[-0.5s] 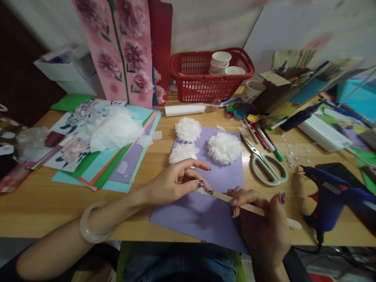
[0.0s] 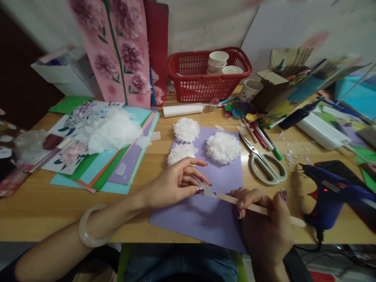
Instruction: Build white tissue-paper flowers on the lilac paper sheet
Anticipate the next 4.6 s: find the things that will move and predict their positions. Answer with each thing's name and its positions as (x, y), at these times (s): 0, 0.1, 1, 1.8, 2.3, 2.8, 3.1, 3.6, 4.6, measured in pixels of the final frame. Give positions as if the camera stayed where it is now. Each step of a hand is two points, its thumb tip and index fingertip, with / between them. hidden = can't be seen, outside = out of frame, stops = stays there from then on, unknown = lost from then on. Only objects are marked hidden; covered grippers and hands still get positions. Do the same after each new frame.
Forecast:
flat wooden craft stick: (258, 209) (258, 209) (257, 213) (215, 210) (217, 209) (217, 208) (219, 207) (219, 208) (225, 204)
small white tissue piece: (206, 190) (206, 190) (199, 192) (188, 169) (190, 169) (189, 169) (188, 169) (186, 169) hidden
left hand: (203, 191)/(207, 167) (203, 191)/(206, 168) (195, 188)/(194, 166) (181, 166)/(173, 148) (181, 164)/(175, 143) (179, 162)/(176, 142) (178, 161)/(175, 142) (122, 130)/(126, 129) (153, 135)/(153, 136)
right hand: (282, 189)/(244, 209) (281, 189)/(242, 212) (272, 194)/(233, 209) (205, 200)/(199, 195) (208, 197)/(202, 194) (209, 198)/(202, 195) (211, 197)/(204, 194) (209, 198)/(204, 192) (224, 190)/(209, 199)

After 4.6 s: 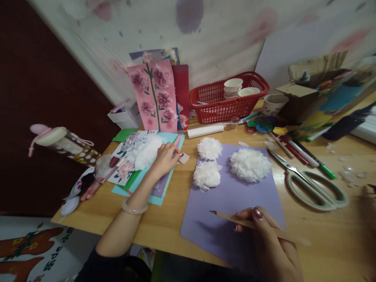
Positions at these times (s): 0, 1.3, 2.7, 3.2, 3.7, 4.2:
flat wooden craft stick: (256, 226) hidden (265, 229) (267, 228) (268, 227) (274, 228)
small white tissue piece: (184, 158) (211, 215) (212, 217) (214, 218) (204, 196) (205, 183)
left hand: (180, 155)/(180, 156) (210, 208)/(207, 183) (212, 218)/(213, 191) (213, 216)/(212, 192) (204, 197)/(200, 178) (204, 181)/(201, 164)

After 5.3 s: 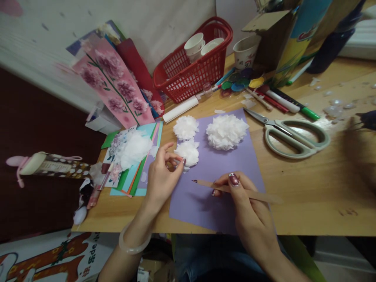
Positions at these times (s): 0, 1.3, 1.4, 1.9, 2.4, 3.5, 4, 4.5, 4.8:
flat wooden craft stick: (236, 190) (215, 186) (204, 179) (199, 179) (196, 175) (221, 186) (230, 185) (233, 185) (235, 188)
small white tissue piece: (154, 151) (154, 151) (154, 151) (154, 151) (154, 151) (155, 150) (155, 150) (152, 151) (178, 177)
left hand: (182, 160)/(174, 145) (176, 190)/(181, 187) (176, 191)/(181, 186) (174, 193)/(180, 187) (173, 193)/(181, 187) (149, 155)/(148, 145) (151, 151)/(142, 138) (145, 153)/(135, 140) (167, 177)/(163, 159)
right hand: (231, 174)/(216, 188) (202, 174)/(197, 174) (195, 173)/(193, 174) (188, 170)/(191, 172) (187, 167)/(190, 171) (210, 181)/(201, 170) (217, 181)/(207, 171) (218, 179)/(210, 172) (228, 180)/(212, 180)

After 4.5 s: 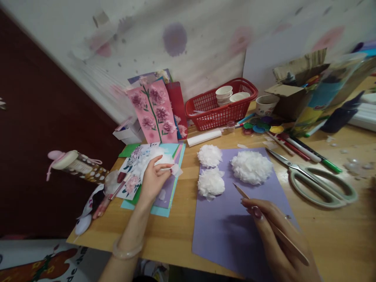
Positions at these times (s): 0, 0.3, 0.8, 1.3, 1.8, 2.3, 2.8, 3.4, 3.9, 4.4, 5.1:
flat wooden craft stick: (269, 222) (274, 226) (265, 226) (264, 228) (270, 225) (273, 229) (259, 219) (249, 208) (242, 214) (235, 211) (228, 205)
small white tissue piece: (176, 170) (205, 202) (223, 219) (218, 219) (220, 222) (221, 220) (201, 203) (207, 194) (210, 195) (206, 195) hidden
left hand: (173, 171)/(164, 157) (203, 200)/(193, 181) (219, 218)/(209, 191) (213, 209)/(207, 190) (216, 215)/(206, 190) (220, 216)/(206, 190) (203, 204)/(191, 184) (205, 195)/(196, 176) (205, 195)/(197, 176) (204, 203)/(195, 185) (205, 208)/(198, 192)
right hand: (252, 213)/(242, 204) (266, 216)/(246, 213) (267, 212)/(249, 226) (264, 215)/(248, 231) (270, 212)/(255, 227) (269, 212)/(252, 228) (247, 207)/(234, 208) (239, 199)/(226, 198) (230, 203)/(221, 203) (226, 205)/(218, 202) (219, 199)/(215, 200)

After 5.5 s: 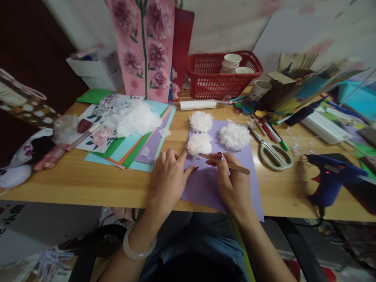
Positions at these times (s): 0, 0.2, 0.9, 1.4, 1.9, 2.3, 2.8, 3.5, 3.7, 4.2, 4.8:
flat wooden craft stick: (225, 163) (219, 160) (222, 162) (218, 161) (249, 169) (249, 166) (267, 173) (258, 171) stops
small white tissue piece: (164, 132) (164, 132) (164, 132) (164, 132) (164, 132) (166, 132) (192, 163) (210, 172) (210, 173) (210, 171) (208, 175)
left hand: (192, 165)/(187, 155) (192, 165)/(187, 154) (192, 165)/(187, 154) (192, 165)/(187, 154) (186, 163)/(184, 151) (161, 128)/(163, 129) (195, 154)/(186, 150) (214, 168)/(207, 156) (216, 169)/(209, 156) (215, 169)/(208, 156) (215, 170)/(210, 157)
right hand: (219, 156)/(209, 157) (215, 155)/(206, 157) (216, 155)/(206, 159) (211, 157)/(204, 161) (241, 160)/(227, 161) (243, 158)/(230, 158) (258, 162)/(240, 163) (255, 160)/(236, 169) (254, 161)/(235, 169) (256, 161)/(239, 169) (254, 163)/(235, 171)

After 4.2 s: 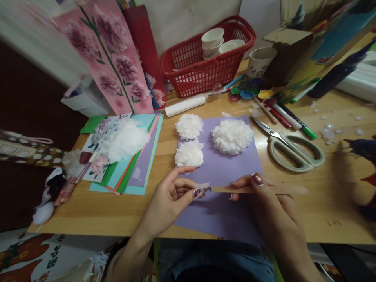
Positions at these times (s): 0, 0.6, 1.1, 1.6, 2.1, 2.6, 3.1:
flat wooden craft stick: (257, 190) (256, 193) (258, 196) (260, 197) (225, 190) (214, 193) (227, 186)
small white tissue piece: (201, 189) (199, 195) (201, 194) (190, 189) (188, 152) (195, 150) (195, 153)
left hand: (201, 191)/(195, 171) (201, 192)/(199, 172) (202, 191)/(195, 169) (190, 189)/(188, 171) (185, 151)/(183, 134) (191, 148)/(192, 129) (188, 152)/(194, 131)
right hand: (252, 176)/(233, 185) (248, 179)/(227, 189) (249, 181)/(226, 188) (246, 188)/(230, 182) (216, 190)/(208, 170) (210, 191)/(200, 172) (221, 188)/(211, 169)

